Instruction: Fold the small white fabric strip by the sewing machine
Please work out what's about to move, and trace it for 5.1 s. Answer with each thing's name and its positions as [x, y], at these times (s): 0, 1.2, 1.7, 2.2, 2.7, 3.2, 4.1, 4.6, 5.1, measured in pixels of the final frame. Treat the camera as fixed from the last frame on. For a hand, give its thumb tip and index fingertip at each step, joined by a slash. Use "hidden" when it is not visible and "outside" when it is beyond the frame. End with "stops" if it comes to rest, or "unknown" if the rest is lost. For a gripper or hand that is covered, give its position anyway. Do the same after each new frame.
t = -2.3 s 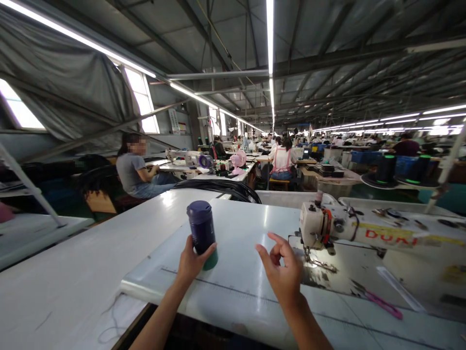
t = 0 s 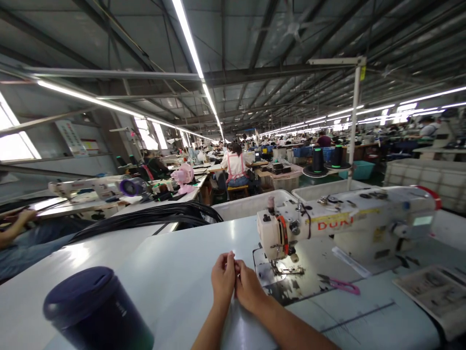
small white fabric label strip: [351, 262] [351, 262] [348, 257] [354, 263] [270, 322] [243, 294] [244, 291] stops
pink thread snips: [340, 284] [340, 283] [333, 278] stops
left hand: [233, 251]/[235, 257] [246, 257]/[244, 256] [243, 259]/[242, 258] [243, 269]/[245, 267] outside/[255, 310] [228, 310]/[233, 302] [231, 306]/[233, 304] [233, 307]/[234, 299] [233, 307]/[236, 301]
right hand: [237, 269]/[232, 264] [349, 295]/[346, 287] [364, 265]/[370, 264] [370, 279]/[373, 282] outside [248, 305]/[245, 302] [253, 298]/[247, 294] stops

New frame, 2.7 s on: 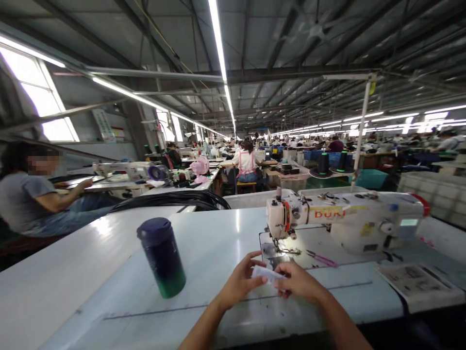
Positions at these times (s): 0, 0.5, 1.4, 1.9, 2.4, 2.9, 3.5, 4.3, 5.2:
small white fabric label strip: [269, 275] [249, 259] [250, 258] [250, 258] [249, 257] [256, 251] [241, 254] [248, 262] [243, 247]
left hand: [265, 281]/[261, 258] [241, 260]/[244, 257] [243, 259]/[243, 259] [244, 260]/[245, 256] [244, 259]/[246, 257] [251, 257]/[256, 246] [245, 247]/[247, 248] [254, 256]/[256, 258] [241, 244]/[240, 242]
right hand: [275, 284]/[275, 281] [254, 261]/[252, 259] [258, 258]/[254, 255] [258, 256]/[255, 256] [256, 256]/[254, 256] [255, 252]/[254, 256] [257, 242]/[253, 251] [254, 245]/[255, 252] [252, 255]/[253, 257]

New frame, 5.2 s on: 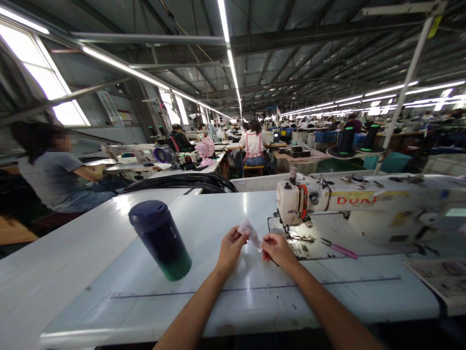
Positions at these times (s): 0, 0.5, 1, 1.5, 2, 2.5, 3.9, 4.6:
small white fabric label strip: [250, 233] [252, 235] [250, 240] [250, 240] [252, 238] [247, 240] [256, 251] [259, 243]
right hand: [261, 245]/[262, 246] [260, 248]/[261, 250] [259, 254]/[259, 255] [257, 254]/[258, 255] [257, 252]/[259, 255] [259, 238]/[263, 245] [263, 241]/[259, 240] [267, 232]/[265, 234]

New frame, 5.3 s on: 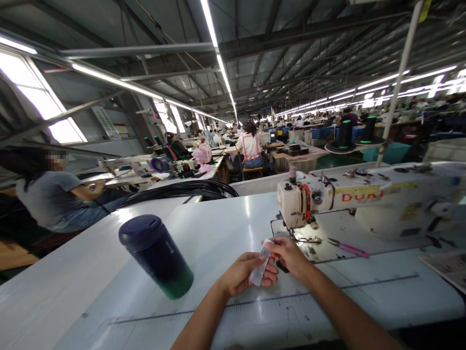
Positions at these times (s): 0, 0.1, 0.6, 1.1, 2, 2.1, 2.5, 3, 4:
left hand: [266, 257]/[274, 263] [266, 257]/[275, 263] [266, 253]/[269, 257] [267, 251]/[269, 254] [269, 255]/[268, 258] [270, 255]/[268, 256] [262, 249]/[269, 252] stops
right hand: [264, 245]/[261, 247] [265, 244]/[262, 247] [268, 235]/[268, 244] [263, 246]/[268, 242] [266, 245]/[267, 248] [267, 245]/[268, 247] [267, 242]/[267, 245] [267, 241]/[267, 242] [268, 238]/[268, 245]

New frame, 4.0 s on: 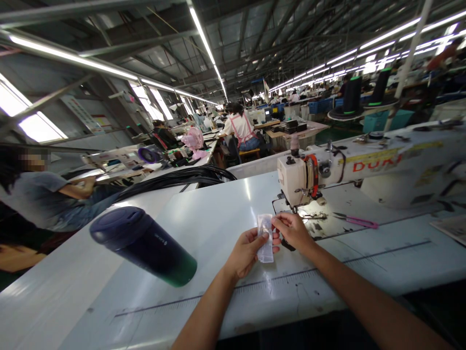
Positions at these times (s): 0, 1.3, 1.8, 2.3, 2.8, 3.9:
left hand: [270, 235]/[275, 230] [267, 236]/[273, 238] [270, 233]/[270, 232] [276, 240]/[274, 235] [276, 243]/[276, 233] [262, 241]/[266, 243]
right hand: [272, 219]/[272, 226] [274, 230]/[276, 231] [277, 221]/[269, 217] [271, 221]/[273, 226] [272, 219]/[273, 224] [269, 229]/[268, 228]

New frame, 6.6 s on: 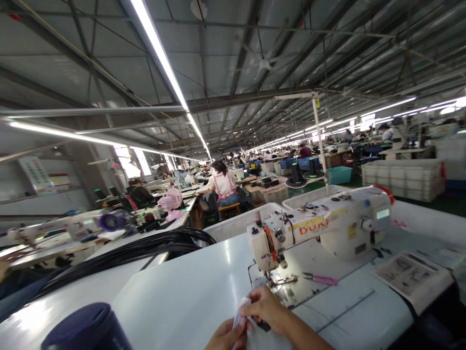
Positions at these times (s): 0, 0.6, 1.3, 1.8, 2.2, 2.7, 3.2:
small white fabric label strip: [240, 313] [228, 328] [235, 330] [234, 338] [232, 332] [228, 334] [233, 337]
right hand: [241, 313]/[244, 315] [240, 300]/[238, 284] [239, 309]/[239, 310] [239, 305]/[239, 310] [239, 300]/[238, 293] [239, 301]/[235, 293] [238, 305]/[239, 312]

